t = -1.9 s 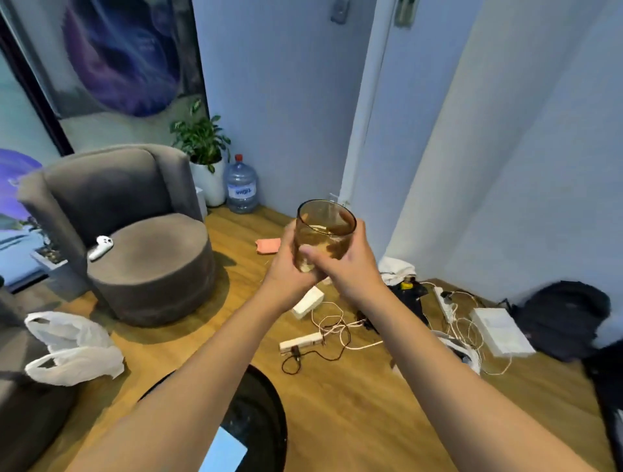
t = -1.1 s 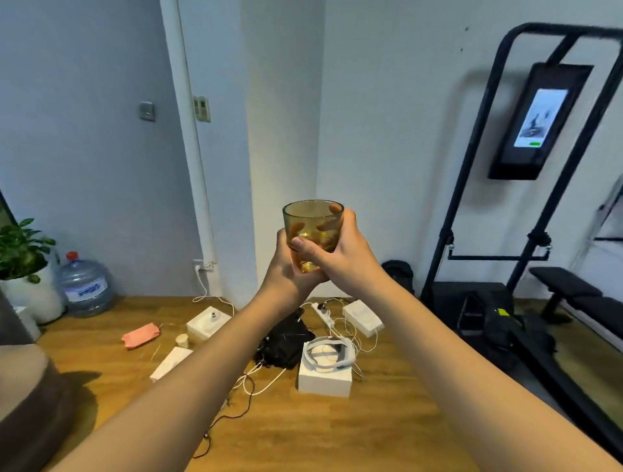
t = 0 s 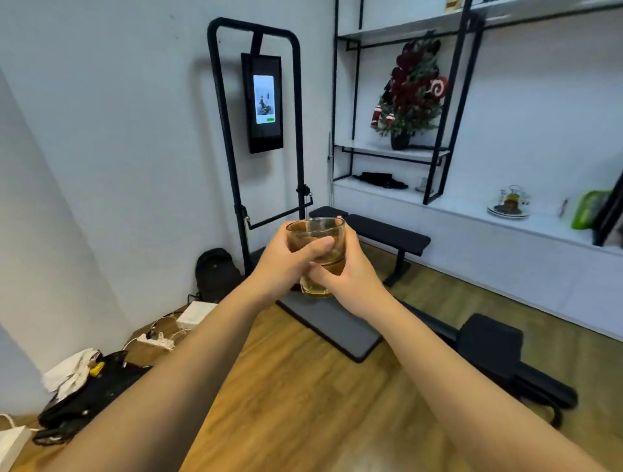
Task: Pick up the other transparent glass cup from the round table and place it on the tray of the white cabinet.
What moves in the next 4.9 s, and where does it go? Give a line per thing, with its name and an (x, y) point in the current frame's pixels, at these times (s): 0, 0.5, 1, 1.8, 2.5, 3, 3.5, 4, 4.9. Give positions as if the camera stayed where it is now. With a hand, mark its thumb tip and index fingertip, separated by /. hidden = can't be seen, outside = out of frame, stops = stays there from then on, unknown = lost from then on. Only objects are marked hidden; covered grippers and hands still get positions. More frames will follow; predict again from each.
transparent tinted glass cup: (317, 253) (600, 220) outside outside outside outside (569, 139) (526, 148) (502, 173)
left hand: (332, 240)/(317, 227) (575, 215)/(539, 203) outside outside outside (609, 142)/(586, 142) (550, 145)/(545, 140) (519, 163)/(514, 155) (502, 185)/(500, 183)
right hand: (303, 261)/(322, 217) (528, 254)/(531, 236) outside outside outside (611, 155)/(615, 151) (555, 155)/(560, 147) (517, 159)/(520, 153) (497, 184)/(501, 181)

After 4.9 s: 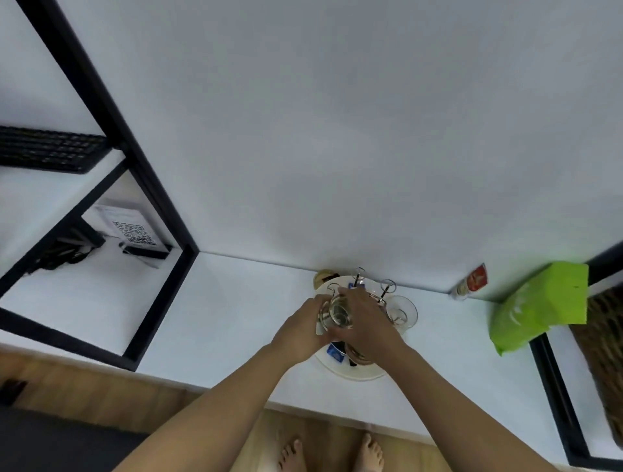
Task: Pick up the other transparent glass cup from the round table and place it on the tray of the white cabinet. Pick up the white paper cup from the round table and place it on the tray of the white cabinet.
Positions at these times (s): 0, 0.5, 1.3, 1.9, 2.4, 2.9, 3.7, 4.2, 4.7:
transparent tinted glass cup: (337, 314) (335, 329) (349, 331) (345, 346) (345, 346) (345, 346) hidden hidden hidden
left hand: (345, 333)/(336, 300) (334, 345)/(331, 319) (337, 325)/(344, 314) (385, 122)/(354, 24) (349, 119)/(319, 30) (3, 257)/outside unknown
right hand: (328, 327)/(338, 289) (327, 341)/(337, 306) (341, 339)/(347, 301) (371, 156)/(441, 77) (336, 169)/(380, 95) (102, 300)/(83, 225) unknown

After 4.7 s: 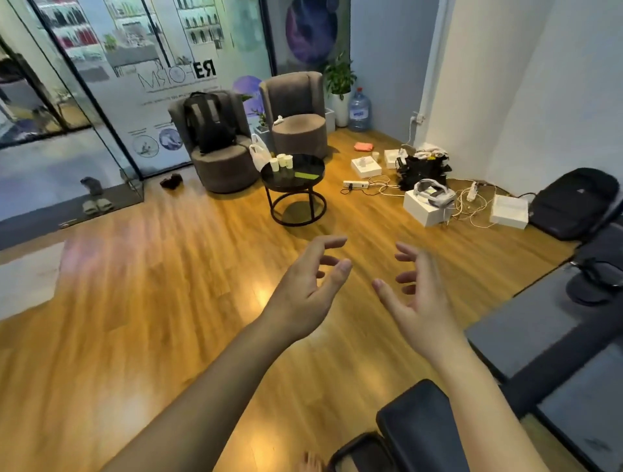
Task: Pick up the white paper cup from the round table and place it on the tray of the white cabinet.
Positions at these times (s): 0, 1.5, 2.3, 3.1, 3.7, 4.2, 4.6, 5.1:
white paper cup with green print: (274, 164) (274, 164) (274, 164) (272, 154) (277, 94) (293, 50) (316, 50) (319, 76)
left hand: (348, 253)/(346, 231) (255, 124)/(255, 121) (268, 158)/(264, 155) (271, 156)/(272, 156) (277, 101)/(279, 92) (291, 57)/(294, 48) (309, 56)/(321, 46) (306, 85)/(327, 70)
right hand: (374, 282)/(395, 244) (262, 122)/(269, 114) (269, 145)/(275, 140) (268, 154)/(276, 150) (271, 95)/(281, 88) (285, 50)/(298, 42) (307, 50)/(321, 42) (311, 71)/(324, 66)

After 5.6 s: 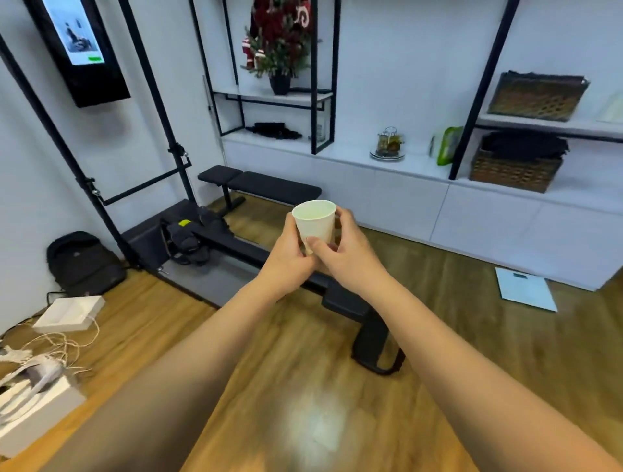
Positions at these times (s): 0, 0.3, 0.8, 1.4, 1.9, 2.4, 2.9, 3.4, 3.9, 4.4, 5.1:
white paper cup with green print: (314, 225) (407, 195) (472, 145) (477, 111) (438, 103) (399, 100) (381, 100) (376, 119) (378, 129) (377, 132) (379, 118)
left hand: (331, 245)/(313, 207) (410, 217)/(399, 187) (474, 165)/(460, 146) (469, 128)/(459, 120) (434, 111)/(425, 107) (399, 107)/(394, 101) (380, 107)/(376, 104) (375, 121)/(375, 119) (374, 131)/(375, 132) (373, 133)/(375, 134) (371, 107)/(372, 106)
right hand: (308, 235)/(325, 202) (401, 205)/(413, 183) (464, 153)/(471, 142) (472, 116)/(475, 108) (435, 112)/(438, 102) (400, 109)/(399, 105) (383, 102)/(381, 103) (378, 121)/(378, 121) (381, 128)/(380, 130) (385, 131)/(383, 132) (380, 107)/(379, 106)

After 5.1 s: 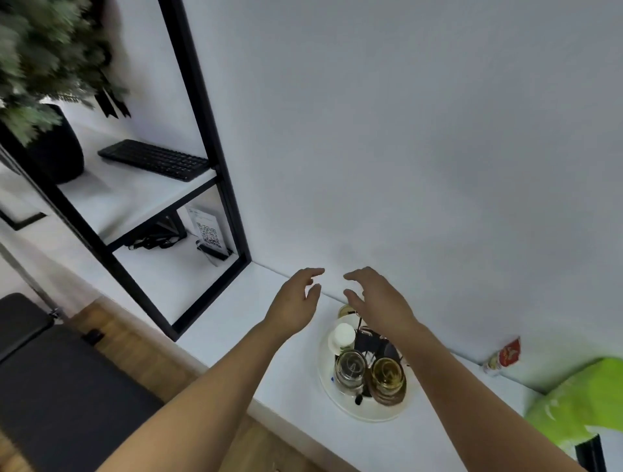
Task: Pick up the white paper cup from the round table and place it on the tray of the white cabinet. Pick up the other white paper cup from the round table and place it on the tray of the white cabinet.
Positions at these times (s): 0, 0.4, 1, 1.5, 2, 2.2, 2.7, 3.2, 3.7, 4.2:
left hand: (314, 285)/(322, 269) (244, 244)/(228, 209) unknown
right hand: (347, 290)/(345, 274) (260, 268)/(260, 227) unknown

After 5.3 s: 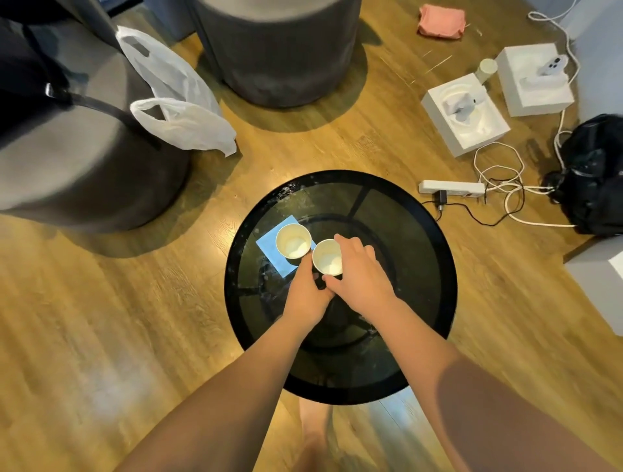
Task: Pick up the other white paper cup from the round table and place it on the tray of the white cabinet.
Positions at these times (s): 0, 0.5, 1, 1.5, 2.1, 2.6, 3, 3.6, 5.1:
white paper cup with green print: (329, 258) (485, 179) hidden hidden hidden hidden hidden hidden hidden
left hand: (335, 285)/(319, 252) (500, 229)/(476, 159) unknown
right hand: (323, 275)/(336, 232) (470, 196)/(525, 132) unknown

